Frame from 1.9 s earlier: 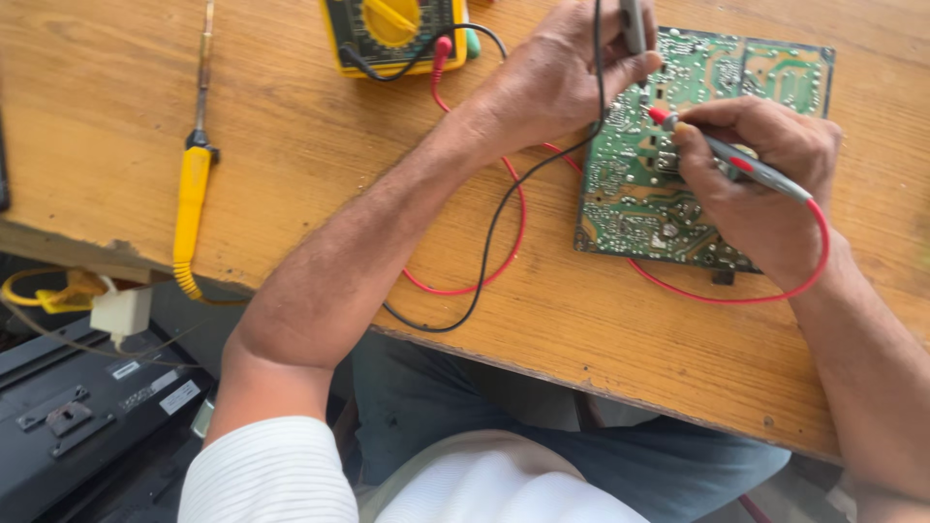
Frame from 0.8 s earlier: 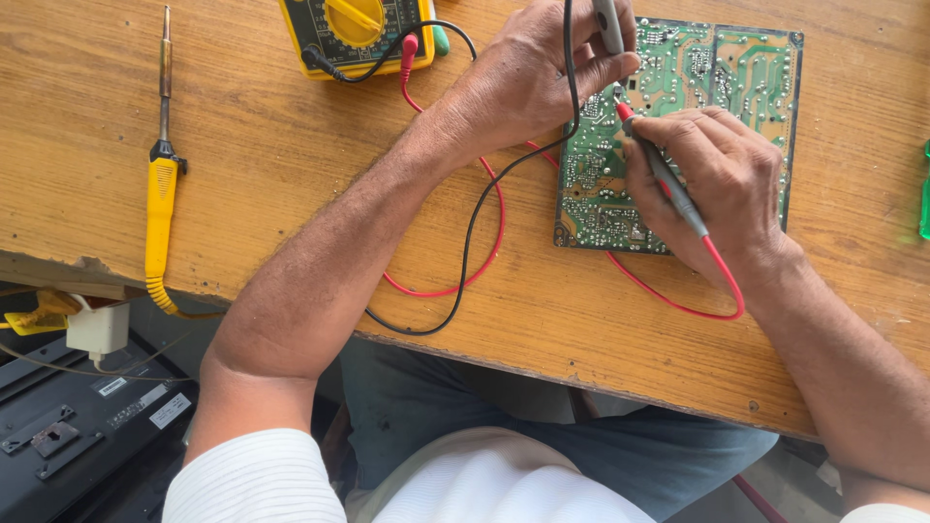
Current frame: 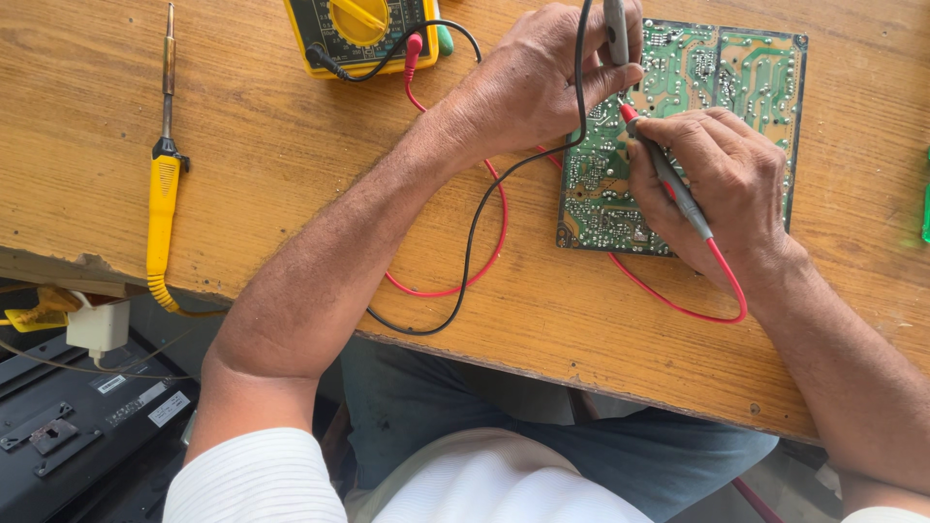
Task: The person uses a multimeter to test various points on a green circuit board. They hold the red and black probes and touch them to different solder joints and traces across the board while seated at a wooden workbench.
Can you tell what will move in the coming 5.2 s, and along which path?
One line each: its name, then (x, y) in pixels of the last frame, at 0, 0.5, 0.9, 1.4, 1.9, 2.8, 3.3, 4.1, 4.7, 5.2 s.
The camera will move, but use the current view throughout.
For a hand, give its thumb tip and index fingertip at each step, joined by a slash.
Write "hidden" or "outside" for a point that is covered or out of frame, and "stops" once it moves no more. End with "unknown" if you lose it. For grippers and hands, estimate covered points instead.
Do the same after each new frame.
red and grey multimeter probe: (666, 171) (667, 174) (675, 173) (677, 170) (672, 173) (670, 178) (659, 191) (649, 182) (651, 183) (653, 191)
black and grey multimeter probe: (616, 35) (619, 37) (629, 37) (631, 33) (626, 35) (625, 39) (618, 46) (609, 41) (611, 44) (605, 61)
left hand: (644, 79)/(625, 61) (644, 79)/(626, 62) (651, 79)/(632, 57) (651, 77)/(631, 56) (647, 80)/(628, 58) (647, 81)/(628, 58) (635, 89)/(612, 70) (627, 83)/(609, 62) (631, 85)/(610, 65) (626, 97)/(609, 80)
right hand: (634, 149)/(644, 138) (636, 146)/(645, 138) (646, 148)/(651, 132) (646, 147)/(652, 131) (642, 146)/(650, 139) (640, 154)/(646, 139) (629, 164)/(634, 152) (619, 156)/(621, 141) (620, 159)/(625, 144) (622, 166)/(630, 149)

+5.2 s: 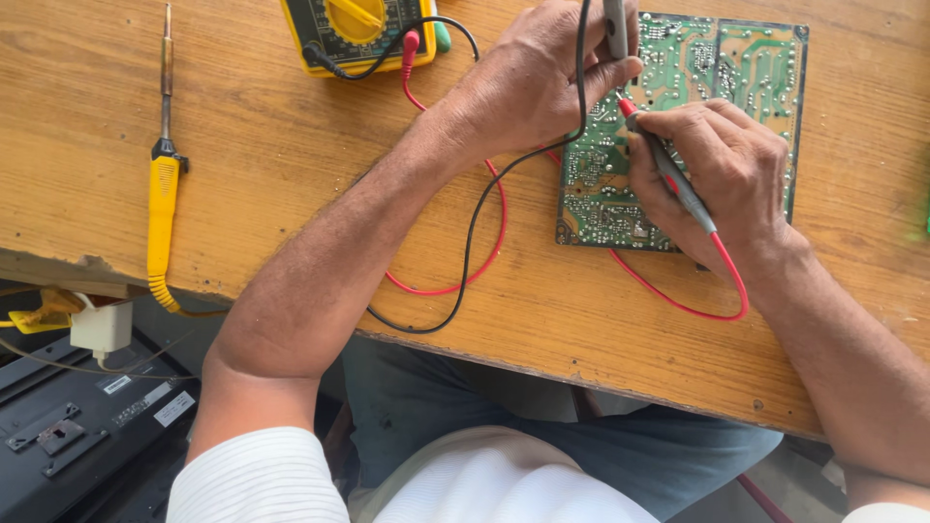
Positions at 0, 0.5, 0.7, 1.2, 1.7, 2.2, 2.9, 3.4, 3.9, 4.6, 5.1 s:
red and grey multimeter probe: (666, 166) (662, 163) (661, 163) (728, 120) (714, 111) (723, 137) (706, 163) (699, 168) stops
black and grey multimeter probe: (616, 32) (610, 31) (610, 31) (600, 14) (594, 21) (583, 26) (585, 39) (583, 38) (585, 39) (590, 40) (593, 38)
left hand: (637, 69)/(619, 53) (634, 67)/(614, 56) (631, 67)/(611, 56) (619, 28)/(605, 28) (614, 18)/(604, 35) (606, 23)/(589, 45) (604, 44)/(592, 53) (607, 47)/(593, 53) (608, 50)/(592, 53) (612, 56)/(599, 54) (626, 53)/(616, 42)
right hand: (634, 141)/(643, 122) (634, 143)/(642, 128) (631, 138)/(642, 130) (691, 84)/(686, 85) (670, 96)/(670, 79) (669, 107)/(662, 107) (659, 144)/(652, 134) (646, 144)/(644, 145) (647, 145)/(645, 146) (649, 146)/(646, 147) (646, 146)/(643, 138)

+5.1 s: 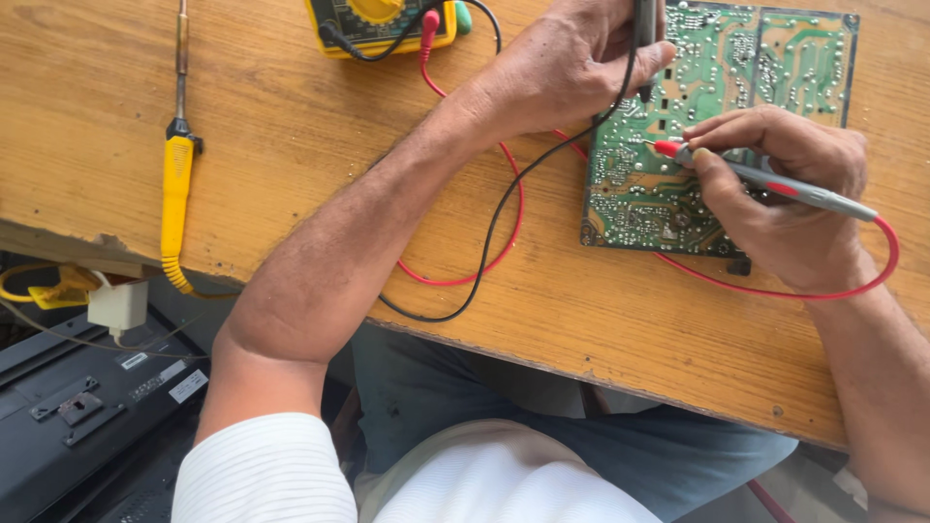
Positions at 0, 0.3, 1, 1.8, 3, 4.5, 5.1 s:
left hand: (682, 50)/(670, 39) (672, 57)/(670, 43) (665, 63)/(650, 54) (658, 62)/(645, 62) (665, 60)/(645, 66) (666, 65)/(662, 55) (672, 68)/(663, 58)

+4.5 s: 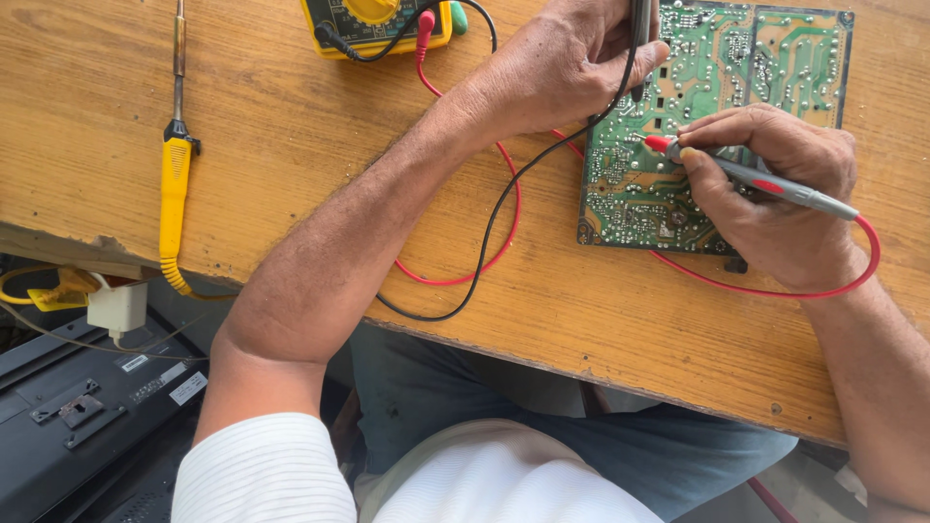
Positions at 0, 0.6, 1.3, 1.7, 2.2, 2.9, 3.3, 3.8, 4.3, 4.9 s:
left hand: (662, 55)/(659, 45) (668, 58)/(659, 48) (673, 59)/(670, 47) (662, 59)/(647, 57) (661, 62)/(646, 58) (657, 56)/(644, 63) (653, 57)/(635, 67) (660, 55)/(640, 64) (661, 55)/(649, 61) (658, 58)/(649, 59)

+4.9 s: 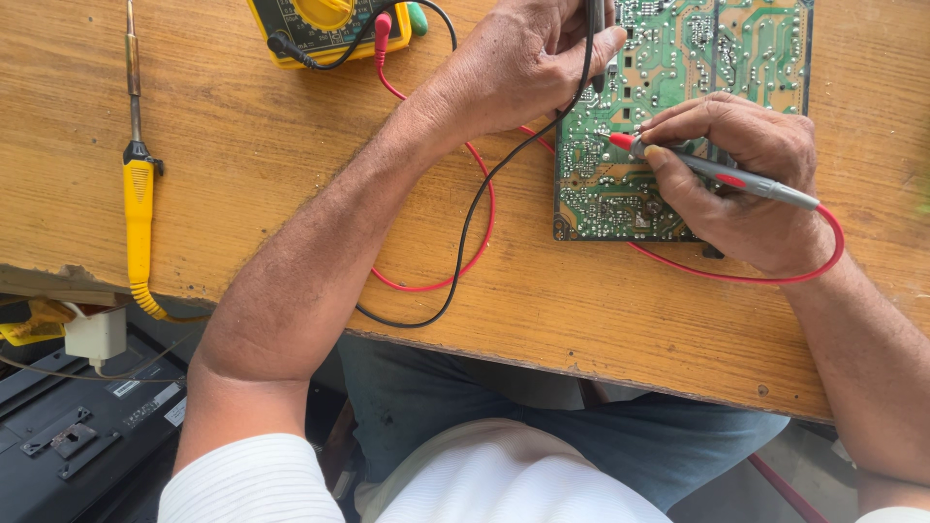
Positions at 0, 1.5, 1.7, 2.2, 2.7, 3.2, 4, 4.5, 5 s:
left hand: (619, 37)/(610, 39) (620, 38)/(609, 39) (621, 36)/(610, 36) (627, 32)/(617, 28) (627, 33)/(614, 29) (628, 32)/(614, 32) (632, 27)/(626, 17) (630, 29)/(627, 21) (625, 32)/(610, 35)

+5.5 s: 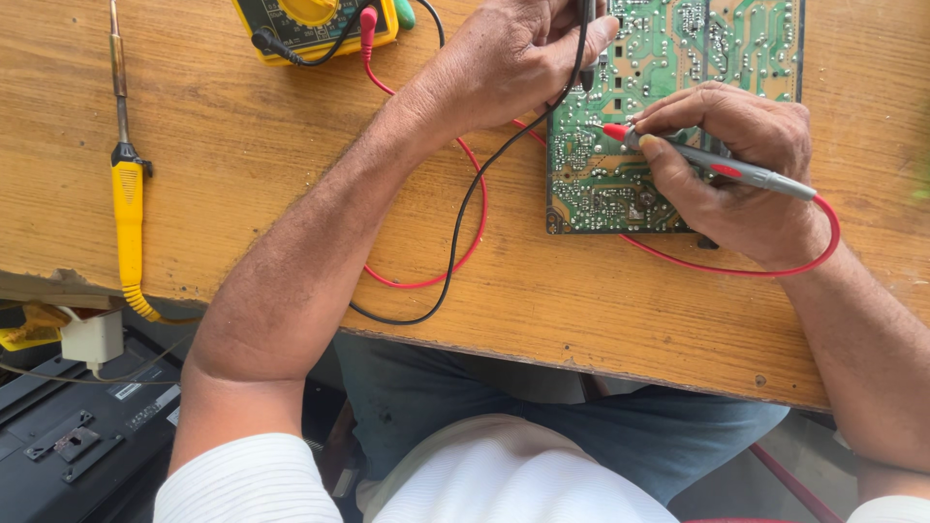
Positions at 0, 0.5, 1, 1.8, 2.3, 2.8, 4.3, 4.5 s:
black and grey multimeter probe: (589, 23) (592, 30) (596, 34) stops
left hand: (608, 27)/(603, 37) (612, 40)/(593, 51) (614, 50)/(601, 47) (620, 56)/(606, 50) (618, 59)/(611, 55) (626, 53)/(629, 40) (626, 54)/(622, 46) (621, 53)/(615, 48)
right hand: (650, 140)/(649, 130) (655, 136)/(654, 126) (654, 147)/(654, 140) (644, 155)/(645, 147) (642, 158)/(646, 148) (644, 154)/(650, 144) stops

